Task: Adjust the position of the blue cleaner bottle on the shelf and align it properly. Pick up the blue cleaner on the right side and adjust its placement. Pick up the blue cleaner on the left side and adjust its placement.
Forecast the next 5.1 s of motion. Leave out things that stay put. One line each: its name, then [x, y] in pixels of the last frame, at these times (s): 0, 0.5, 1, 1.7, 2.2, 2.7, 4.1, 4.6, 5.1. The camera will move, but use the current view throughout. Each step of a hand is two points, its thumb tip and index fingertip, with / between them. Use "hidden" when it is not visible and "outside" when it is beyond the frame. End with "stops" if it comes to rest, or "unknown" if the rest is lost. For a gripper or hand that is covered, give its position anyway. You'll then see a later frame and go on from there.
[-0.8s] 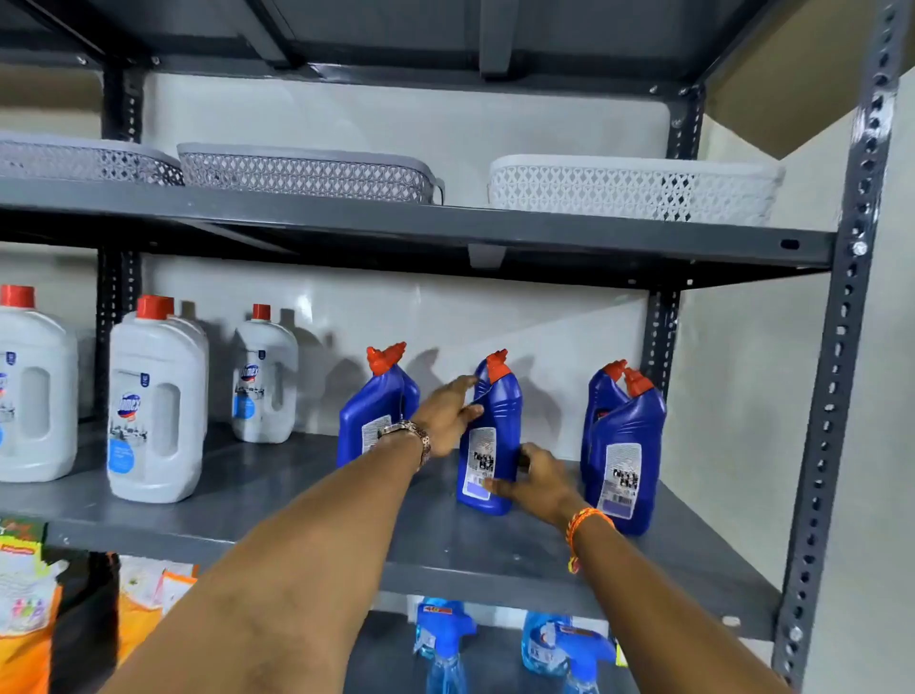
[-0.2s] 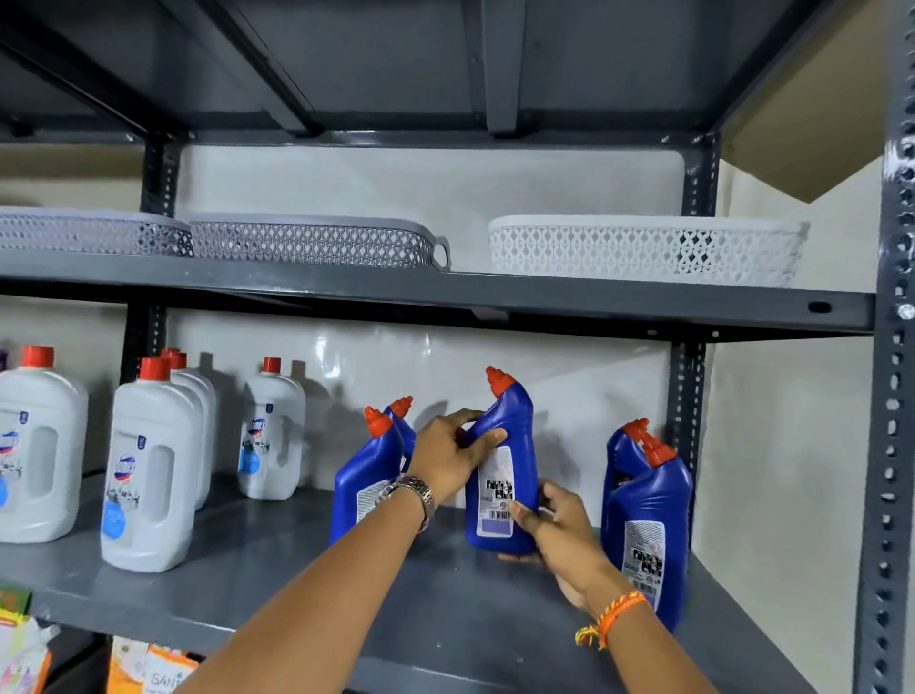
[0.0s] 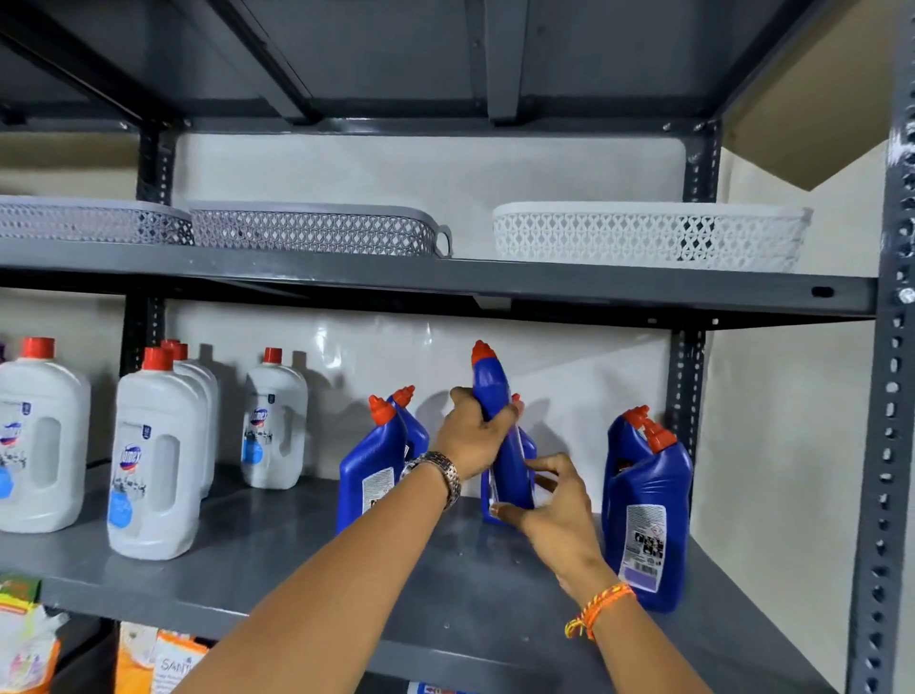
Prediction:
blue Harpic cleaner bottle: [500, 441] [511, 448] [499, 492] stops
blue Harpic cleaner bottle: [648, 522] [648, 522] [648, 522] [648, 522] [652, 507] [652, 454] [653, 518] stops
blue Harpic cleaner bottle: [370, 474] [370, 474] [370, 474] [370, 474] [370, 474] [370, 474] [370, 474] [360, 457] [354, 441]
left hand: [520, 402]/[494, 407] [509, 413]/[510, 414] [493, 463]/[496, 455] [553, 454]/[552, 433] [650, 483]/[636, 471] [664, 419]/[634, 424] [360, 464]/[352, 448] [339, 433]/[350, 431] [356, 413]/[363, 410]
right hand: [489, 509]/[524, 469] [491, 509]/[515, 467] [481, 555]/[510, 514] [643, 543]/[702, 513] [649, 556]/[660, 530] [633, 515]/[683, 493] [392, 508]/[418, 466] [352, 500]/[374, 469] [349, 500]/[374, 481]

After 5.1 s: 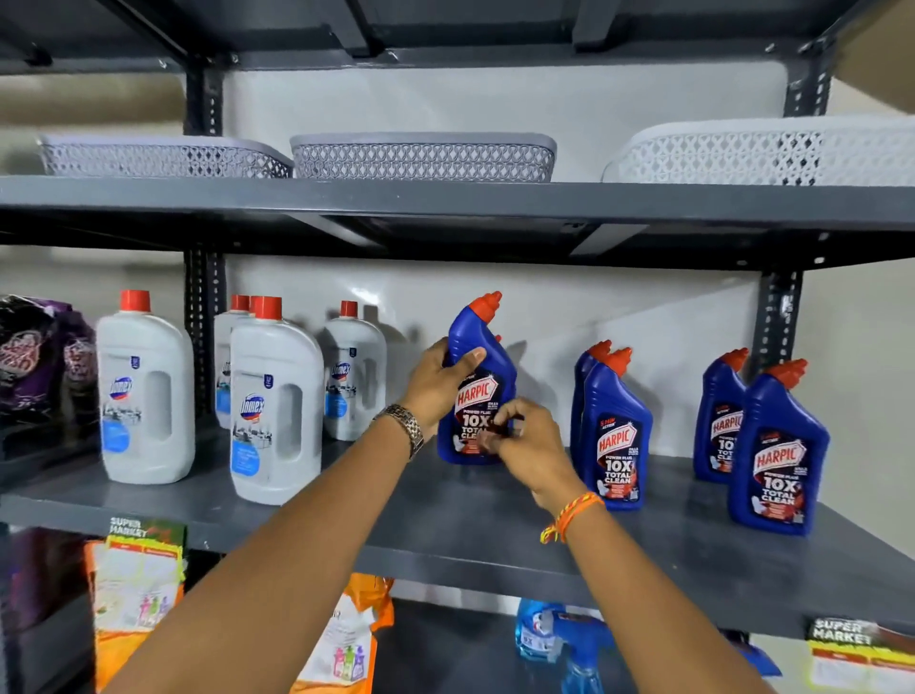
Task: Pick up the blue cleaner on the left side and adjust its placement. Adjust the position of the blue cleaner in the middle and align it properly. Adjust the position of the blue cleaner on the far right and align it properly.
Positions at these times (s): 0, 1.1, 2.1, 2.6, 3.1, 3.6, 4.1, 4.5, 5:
blue Harpic cleaner bottle: [616, 436] [616, 436] [616, 436] [613, 434] [636, 459] [638, 462] stops
blue Harpic cleaner bottle: [778, 455] [778, 455] [778, 455] [778, 455] [778, 455] [778, 455] [778, 455] [778, 455] [794, 465]
blue Harpic cleaner bottle: [476, 386] [481, 435] [480, 446] stops
left hand: [480, 357]/[479, 356] [464, 448]/[462, 426] [457, 472]/[432, 433] [595, 465]/[584, 453] [618, 495]/[603, 473] [620, 496]/[606, 472] [601, 488]/[588, 453] [759, 464]/[736, 443] [769, 485]/[751, 468]
right hand: [475, 444]/[499, 425] [490, 481]/[497, 452] [565, 490]/[575, 458] [634, 469]/[631, 454] [664, 499]/[659, 480] [663, 499]/[658, 480] [702, 500]/[700, 470] [843, 490]/[822, 468] [845, 492]/[820, 482]

